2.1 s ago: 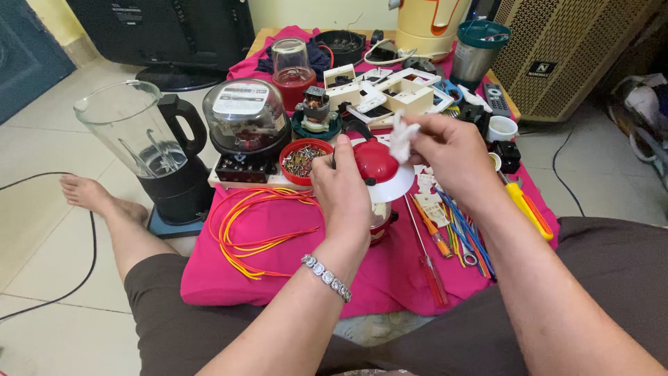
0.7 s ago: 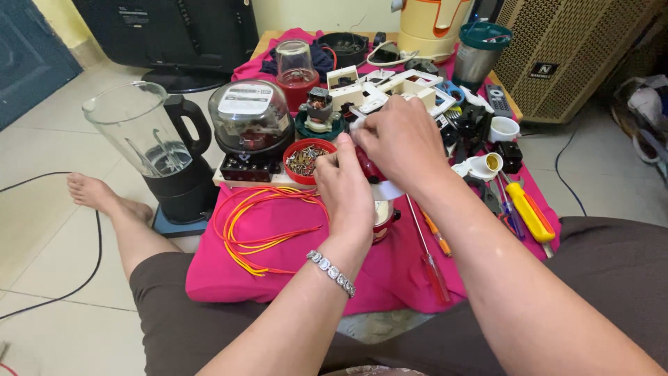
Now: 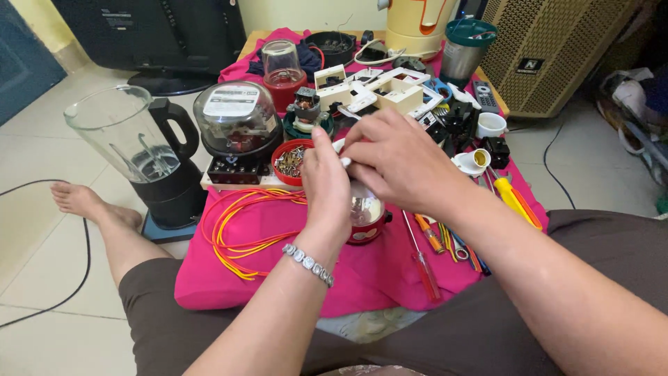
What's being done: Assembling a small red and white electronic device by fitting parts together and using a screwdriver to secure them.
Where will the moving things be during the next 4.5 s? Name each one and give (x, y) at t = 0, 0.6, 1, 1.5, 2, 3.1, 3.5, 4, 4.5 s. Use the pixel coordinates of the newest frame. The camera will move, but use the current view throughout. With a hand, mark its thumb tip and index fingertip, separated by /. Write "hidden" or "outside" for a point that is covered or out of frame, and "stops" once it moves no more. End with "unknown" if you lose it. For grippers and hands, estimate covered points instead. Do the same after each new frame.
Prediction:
red and white lantern: (364, 201) (370, 182) (370, 185) (373, 186) (369, 181) (370, 175) stops
crumpled white tissue: (342, 155) (402, 148) (392, 140) (402, 143) (396, 134) (400, 157) (403, 137) (401, 131) (395, 164)
left hand: (323, 122)/(345, 147) (354, 141)/(342, 154) (351, 142)/(341, 154) (350, 149)/(349, 173) (370, 201)/(362, 143) (384, 97)/(355, 127) (390, 116)/(355, 123) (363, 117)/(349, 122) (355, 121)/(335, 135)
right hand: (353, 165)/(355, 168) (400, 153)/(398, 147) (396, 152)/(398, 144) (405, 148)/(401, 138) (398, 142)/(396, 130) (408, 170)/(401, 160) (410, 142)/(409, 137) (408, 141)/(409, 137) (400, 176)/(402, 169)

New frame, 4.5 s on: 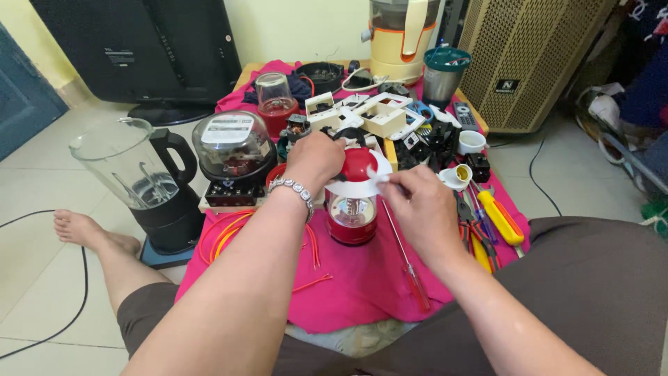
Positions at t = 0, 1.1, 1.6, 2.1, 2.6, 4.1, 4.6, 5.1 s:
crumpled white tissue: (378, 179) (388, 166) (360, 131) (383, 161) (380, 141) (380, 141) (379, 175) (372, 138)
left hand: (342, 141)/(324, 154) (334, 139)/(328, 140) (334, 143)/(329, 144) (331, 144)/(326, 144) (351, 146)/(319, 142) (373, 126)/(349, 137) (362, 130)/(340, 137) (354, 124)/(336, 138)
right hand: (383, 189)/(385, 183) (393, 176)/(393, 172) (364, 138)/(364, 139) (388, 176)/(390, 171) (386, 150)/(386, 144) (387, 148)/(383, 140) (379, 185)/(379, 179) (381, 141)/(378, 137)

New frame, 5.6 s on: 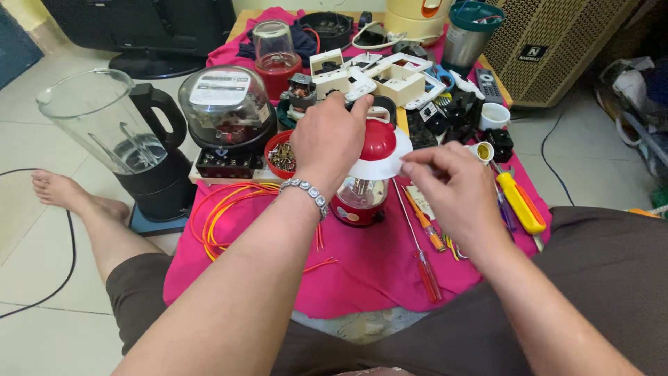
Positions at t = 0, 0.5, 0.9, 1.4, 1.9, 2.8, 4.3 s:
red and white lantern: (366, 169) (368, 166) (368, 156) (368, 164) (367, 161) (368, 165) (379, 187)
crumpled white tissue: (403, 167) (397, 129) (398, 126) (398, 123) (396, 121) (406, 150) (427, 138)
left hand: (368, 97)/(347, 114) (349, 112)/(334, 116) (340, 114)/(345, 114) (346, 114)/(348, 113) (343, 112)/(345, 110) (397, 106)/(415, 94) (367, 148)/(331, 137)
right hand: (410, 169)/(405, 158) (407, 133)/(407, 127) (360, 176)/(359, 169) (404, 130)/(404, 125) (405, 130)/(405, 121) (406, 153)/(406, 136) (430, 139)/(432, 115)

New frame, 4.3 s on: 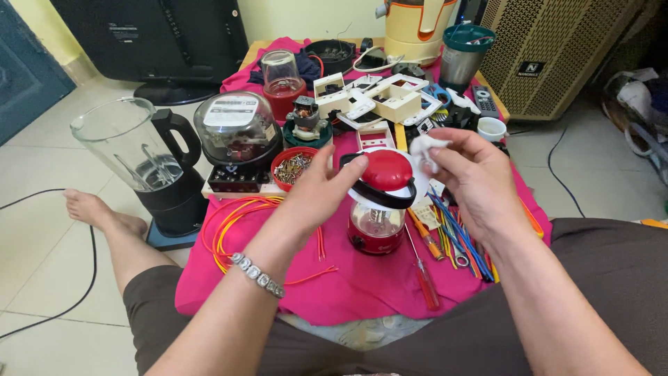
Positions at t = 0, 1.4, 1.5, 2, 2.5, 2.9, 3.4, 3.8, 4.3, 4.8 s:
red and white lantern: (381, 196) (391, 206) (390, 204) (379, 193) (371, 197) (367, 198) (357, 195) (358, 197) (357, 201) (356, 201)
crumpled white tissue: (426, 150) (428, 169) (428, 168) (422, 184) (402, 164) (395, 170) (389, 170) (361, 141) (386, 163) (390, 177)
left hand: (368, 160)/(336, 151) (379, 141)/(381, 153) (382, 135)/(383, 147) (423, 149)/(428, 140) (399, 179)/(379, 195) (352, 173)/(353, 145) (348, 152)/(343, 129) (351, 153)/(339, 127) (368, 157)/(363, 137) (365, 155)/(359, 137)
right hand: (428, 151)/(431, 129) (438, 178)/(432, 169) (433, 178)/(430, 171) (414, 169)/(420, 163) (407, 166)/(402, 162) (395, 169)/(394, 161) (394, 175)/(391, 166) (367, 147)/(370, 142) (394, 176)/(392, 163) (369, 148)/(367, 143)

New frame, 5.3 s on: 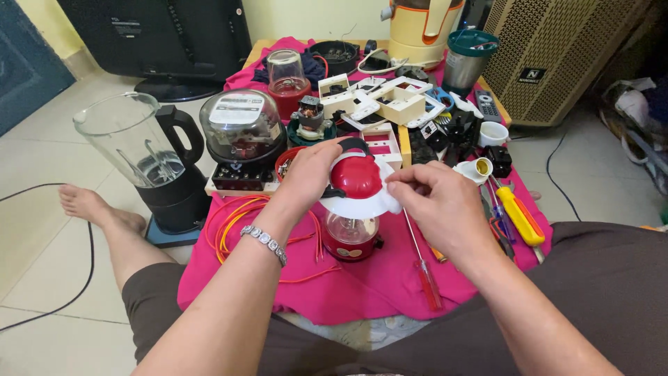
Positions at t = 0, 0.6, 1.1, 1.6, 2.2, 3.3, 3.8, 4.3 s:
crumpled white tissue: (390, 194) (352, 160) (339, 181) (339, 171) (341, 168) (347, 174) (363, 159) (361, 155)
left hand: (341, 147)/(350, 139) (339, 136)/(348, 145) (321, 126)/(348, 141) (319, 127)/(344, 145) (314, 127)/(346, 157) (331, 118)/(362, 153) (348, 131)/(348, 159) (363, 137)/(359, 152)
right hand: (395, 190)/(391, 181) (352, 148)/(356, 156) (346, 182)/(342, 175) (340, 154)/(342, 158) (334, 171)/(333, 162) (340, 179)/(334, 167) (366, 156)/(363, 150) (365, 154)/(359, 145)

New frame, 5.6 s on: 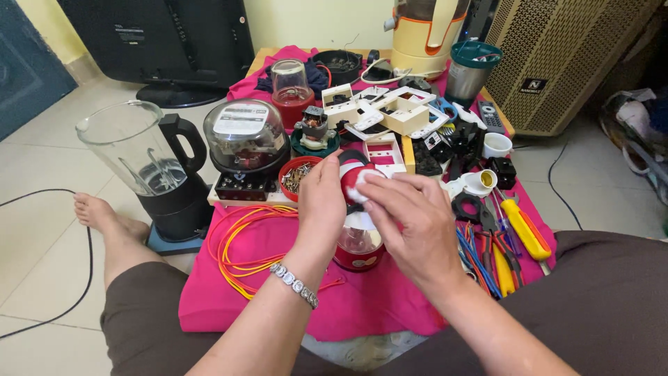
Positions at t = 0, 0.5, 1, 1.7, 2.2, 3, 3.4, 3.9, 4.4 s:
crumpled white tissue: (362, 186) (358, 172) (358, 180) (361, 196) (403, 187) (418, 182) (425, 193) (399, 190) (407, 190)
left hand: (332, 161)/(347, 153) (329, 161)/(343, 154) (330, 171)/(337, 150) (329, 158)/(345, 150) (348, 211)/(337, 155) (411, 213)/(396, 162) (406, 175)/(386, 155) (367, 148)/(343, 158) (345, 148)/(337, 160)
right hand: (366, 200)/(357, 185) (368, 180)/(360, 166) (353, 178)/(348, 169) (340, 198)/(342, 197) (401, 189)/(397, 181) (403, 179)/(395, 170) (406, 191)/(398, 184) (402, 200)/(402, 193) (400, 191)/(400, 168)

